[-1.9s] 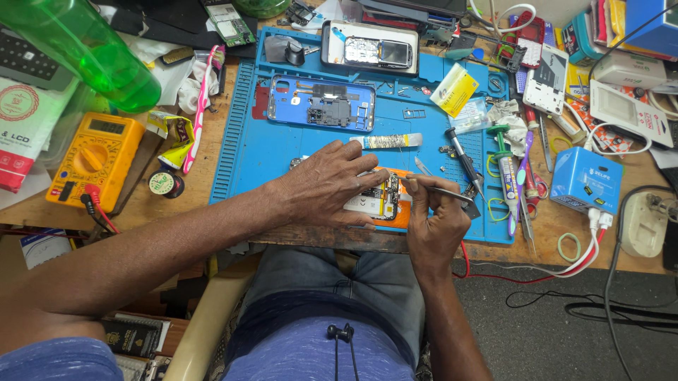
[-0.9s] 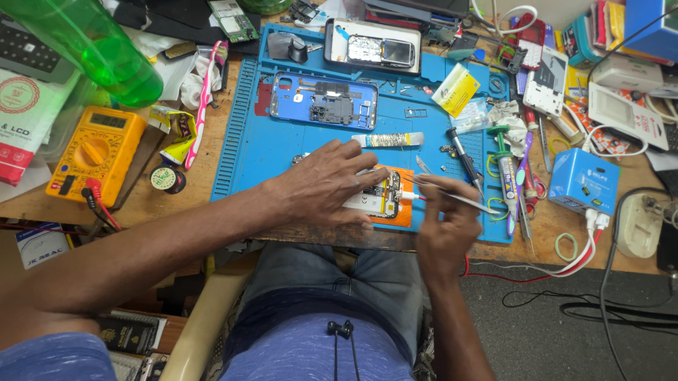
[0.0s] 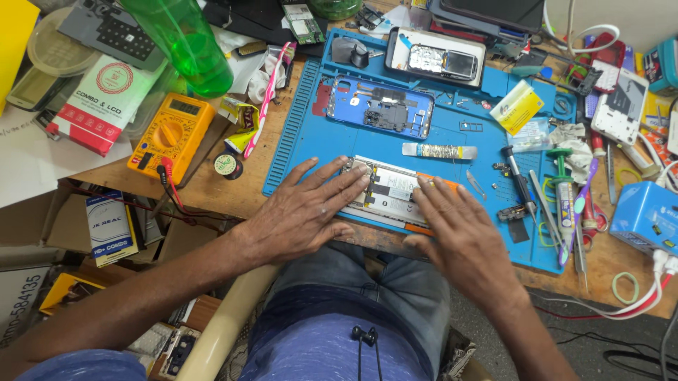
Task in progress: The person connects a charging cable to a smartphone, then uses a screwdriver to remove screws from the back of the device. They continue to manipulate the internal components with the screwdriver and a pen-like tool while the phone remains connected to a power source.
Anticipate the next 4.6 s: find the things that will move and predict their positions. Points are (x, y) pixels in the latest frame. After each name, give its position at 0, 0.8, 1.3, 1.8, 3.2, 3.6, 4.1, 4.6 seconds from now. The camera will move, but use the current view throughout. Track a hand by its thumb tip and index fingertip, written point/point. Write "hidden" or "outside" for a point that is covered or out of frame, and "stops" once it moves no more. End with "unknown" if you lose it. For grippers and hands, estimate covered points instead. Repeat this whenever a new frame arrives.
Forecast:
black motherboard cover plate: (387, 111) (387, 111) (399, 118) (405, 122) (400, 159) (410, 174) (415, 177) (381, 180)
left hand: (348, 232)/(363, 177) (383, 123)/(392, 87) (386, 126)/(385, 100) (395, 119)/(393, 105) (355, 178)/(363, 126) (353, 207)/(361, 147) (346, 209)/(363, 178) (359, 199)/(372, 156)
right hand: (410, 240)/(419, 189) (454, 232)/(474, 194) (477, 245)/(500, 213) (472, 225)/(493, 192) (411, 158)/(410, 130) (422, 174)/(421, 147) (430, 181)/(434, 152) (398, 181)/(401, 156)

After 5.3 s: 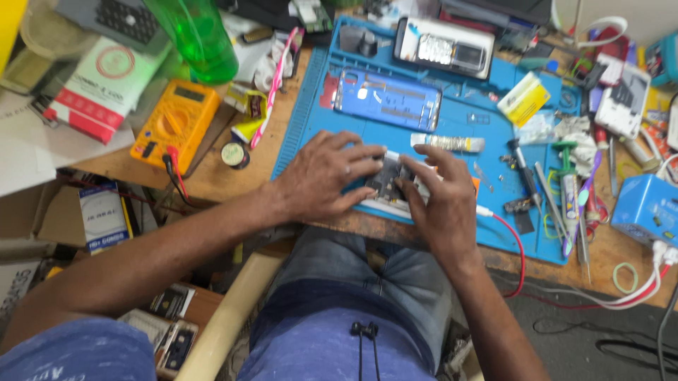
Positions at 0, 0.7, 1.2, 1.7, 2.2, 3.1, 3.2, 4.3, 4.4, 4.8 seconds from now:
black and silver precision screwdriver: (525, 174) (523, 163) (556, 107) (552, 123) (585, 109) (460, 82) (470, 85) (460, 169) stops
left hand: (367, 197)/(377, 166) (368, 227)/(387, 172) (382, 231)/(388, 172) (378, 236)/(387, 175) (380, 237)/(389, 177) (381, 232)/(384, 174) (379, 232)/(384, 174) stops
right hand: (402, 184)/(403, 160) (531, 166)/(536, 151) (558, 111)/(565, 101) (567, 107)/(581, 104) (568, 116)/(621, 86) (433, 93)/(456, 67) (442, 95)/(467, 68) (428, 170)/(455, 154) stops

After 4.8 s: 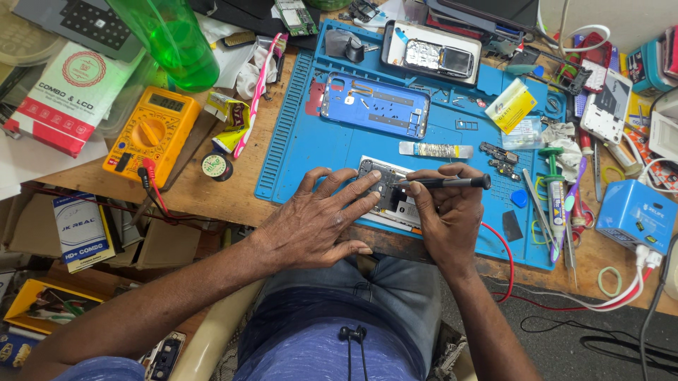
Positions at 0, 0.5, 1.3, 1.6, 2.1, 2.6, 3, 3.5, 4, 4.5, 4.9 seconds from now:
black and silver precision screwdriver: (447, 183) (444, 185) (411, 169) (409, 172) (397, 164) (413, 153) (484, 123) (444, 80) (457, 91) (450, 169) (446, 168)
left hand: (365, 252)/(373, 192) (365, 251)/(374, 193) (355, 245)/(374, 203) (355, 242)/(378, 201) (357, 242)/(377, 203) (358, 242)/(378, 198) (356, 246)/(378, 201) (362, 249)/(375, 191) (359, 239)/(371, 183) stops
right hand: (416, 185)/(443, 170) (411, 187)/(437, 168) (394, 172)/(407, 138) (404, 168)/(408, 134) (404, 168)/(404, 135) (398, 166)/(409, 125) (463, 126)/(501, 89) (437, 81)/(466, 38) (452, 92)/(493, 50) (434, 170)/(479, 143) (432, 169)/(474, 143)

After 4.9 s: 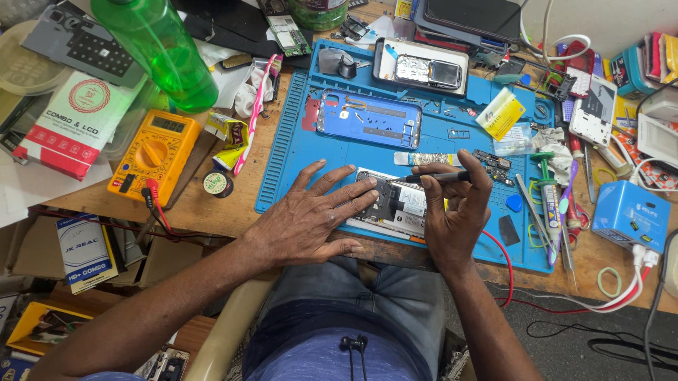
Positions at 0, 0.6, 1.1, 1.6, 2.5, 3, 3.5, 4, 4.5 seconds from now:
black and silver precision screwdriver: (436, 178) (427, 174) (408, 167) (403, 163) (408, 167) (424, 100) (429, 105) (432, 110) (422, 159)
left hand: (359, 249)/(371, 193) (356, 235)/(368, 177) (362, 231)/(365, 173) (361, 226)/(363, 168) (355, 229)/(361, 170) (357, 230)/(361, 169) (357, 231)/(362, 167) stops
right hand: (424, 179)/(462, 153) (414, 179)/(444, 149) (402, 166)/(414, 130) (389, 169)/(394, 129) (400, 179)/(412, 134) (412, 109)/(443, 63) (417, 113)/(449, 70) (420, 115)/(459, 71) (409, 162)/(451, 125)

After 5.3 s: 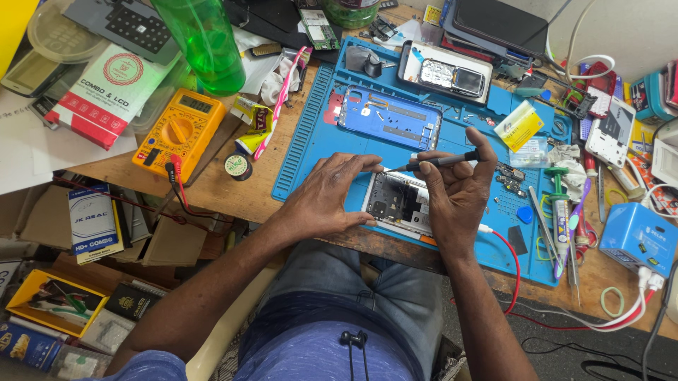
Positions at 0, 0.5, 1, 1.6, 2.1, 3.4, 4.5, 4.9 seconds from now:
black and silver precision screwdriver: (438, 162) (434, 165) (399, 159) (396, 156) (401, 144) (428, 103) (435, 202) (431, 202)
right hand: (424, 166)/(467, 132) (419, 169)/(459, 135) (390, 174)/(396, 132) (388, 159)/(388, 117) (389, 145)/(400, 102) (423, 104)/(452, 62) (421, 203)/(463, 172) (419, 206)/(458, 174)

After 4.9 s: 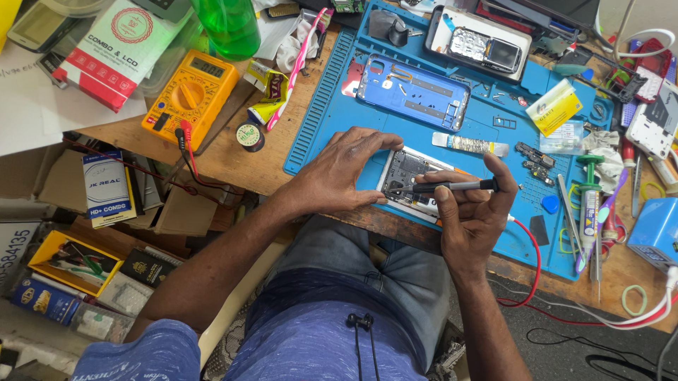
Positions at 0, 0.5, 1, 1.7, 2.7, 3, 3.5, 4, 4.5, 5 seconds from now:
black and silver precision screwdriver: (453, 186) (453, 190) (454, 195) (440, 196) (404, 169) (399, 181) (477, 142) (465, 78) (482, 92) (468, 182)
left hand: (379, 203)/(399, 143) (383, 193)/(401, 148) (385, 182)/(401, 148) (376, 202)/(401, 147) (377, 197)/(401, 154) (371, 193)/(405, 151) (375, 188)/(405, 152) (390, 193)/(400, 159) (387, 186)/(400, 156) (377, 199)/(403, 144)
right hand: (440, 189)/(485, 157) (439, 192)/(484, 162) (442, 195)/(491, 169) (421, 197)/(457, 165) (394, 184)/(403, 138) (394, 181)/(399, 140) (458, 135)/(498, 90) (458, 74)/(497, 31) (473, 91)/(522, 51) (456, 180)/(502, 155)

